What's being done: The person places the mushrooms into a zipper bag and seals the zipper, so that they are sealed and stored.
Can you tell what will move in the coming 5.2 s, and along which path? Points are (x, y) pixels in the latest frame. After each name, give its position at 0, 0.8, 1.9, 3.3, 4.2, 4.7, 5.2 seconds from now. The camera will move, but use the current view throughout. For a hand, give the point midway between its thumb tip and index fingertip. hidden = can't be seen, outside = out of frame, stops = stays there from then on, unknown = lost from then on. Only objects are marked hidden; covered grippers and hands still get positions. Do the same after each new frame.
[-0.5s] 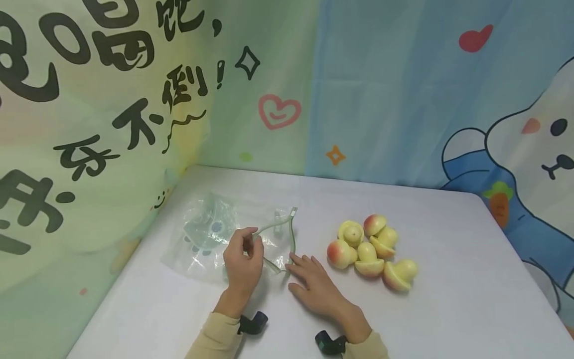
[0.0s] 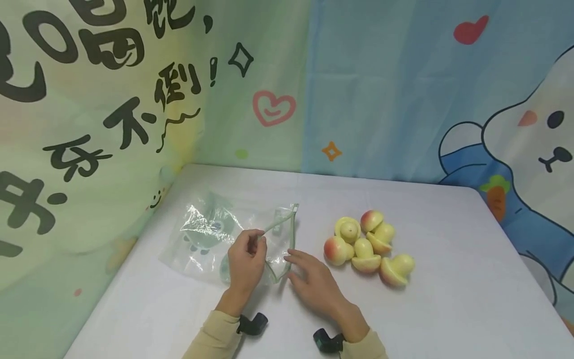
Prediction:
yellow toy mushroom with reddish cap: (338, 250) (332, 249) (314, 257) (270, 258) (263, 247) stops
right hand: (295, 263) (334, 243) (319, 253) (278, 252) (358, 233) (366, 240) (366, 248)

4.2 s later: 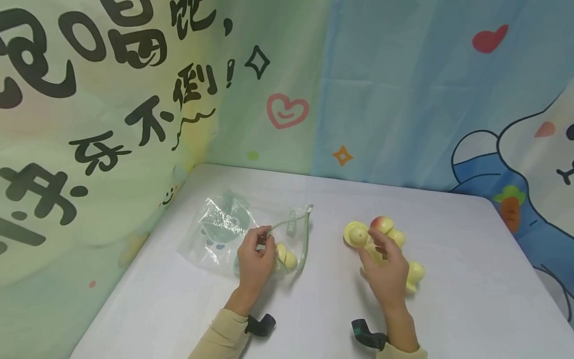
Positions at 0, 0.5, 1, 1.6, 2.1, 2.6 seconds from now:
yellow toy mushroom with reddish cap: (374, 259) (372, 257) (372, 258) (362, 249) (320, 249) (298, 243)
right hand: (369, 238) (377, 245) (376, 253) (366, 245) (326, 246) (305, 241)

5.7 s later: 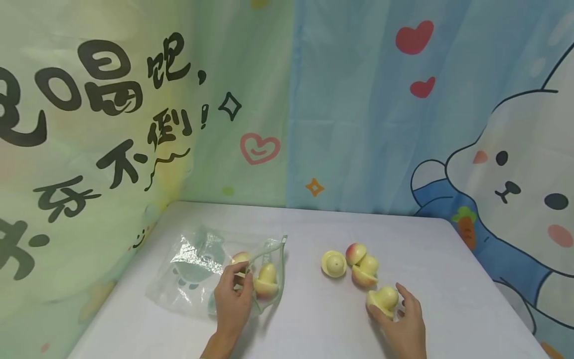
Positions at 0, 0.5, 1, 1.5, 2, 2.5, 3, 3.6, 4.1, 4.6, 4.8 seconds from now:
yellow toy mushroom with reddish cap: (383, 302) (382, 301) (354, 293) (301, 285) (277, 281) (267, 281) (260, 281) (251, 285) stops
right hand: (389, 291) (388, 292) (359, 284) (307, 276) (286, 273) (274, 275) (267, 277) (265, 277) (294, 266) (344, 251) (349, 252)

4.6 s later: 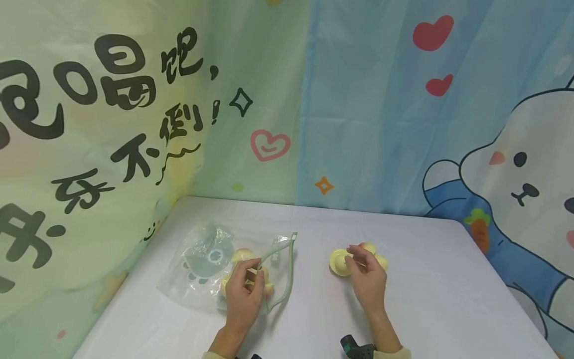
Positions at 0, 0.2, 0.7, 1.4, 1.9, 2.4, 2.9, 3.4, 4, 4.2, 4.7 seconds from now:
yellow toy mushroom with reddish cap: (340, 262) (340, 262) (342, 262) (342, 264) (337, 266) (308, 273) (280, 280) (271, 281) (274, 276) stops
right hand: (353, 250) (358, 251) (346, 256) (346, 261) (341, 262) (311, 269) (283, 277) (274, 277) (285, 273) (300, 268) (361, 257)

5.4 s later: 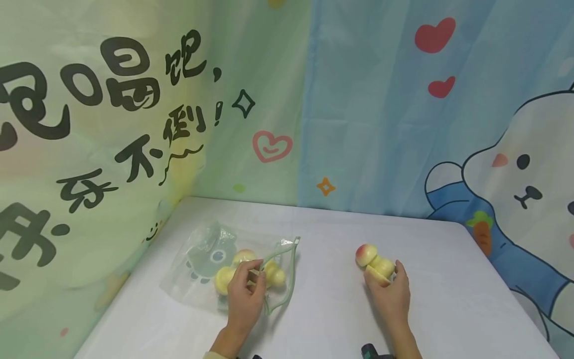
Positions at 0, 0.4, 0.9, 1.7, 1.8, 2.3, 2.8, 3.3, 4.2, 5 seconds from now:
yellow toy mushroom with reddish cap: (381, 271) (382, 271) (376, 273) (312, 279) (303, 280) (282, 279) (271, 281) (269, 284) (272, 288) (272, 288)
right hand: (387, 264) (389, 267) (382, 268) (319, 275) (310, 276) (289, 275) (277, 273) (278, 276) (377, 239) (380, 245)

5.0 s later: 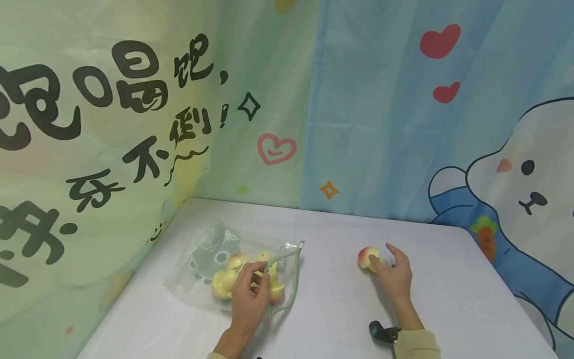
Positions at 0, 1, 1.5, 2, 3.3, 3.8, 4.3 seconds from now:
clear zipper bag with green print: (232, 270) (232, 270) (232, 271) (231, 270) (233, 272) (239, 279) (240, 280)
yellow toy mushroom with reddish cap: (370, 259) (342, 264) (305, 278) (285, 279) (274, 288) hidden hidden
left hand: (276, 267) (276, 267) (276, 267) (276, 267) (284, 270) (307, 283) (295, 236)
right hand: (383, 249) (346, 258) (310, 273) (291, 275) (297, 263) (312, 242) (307, 236)

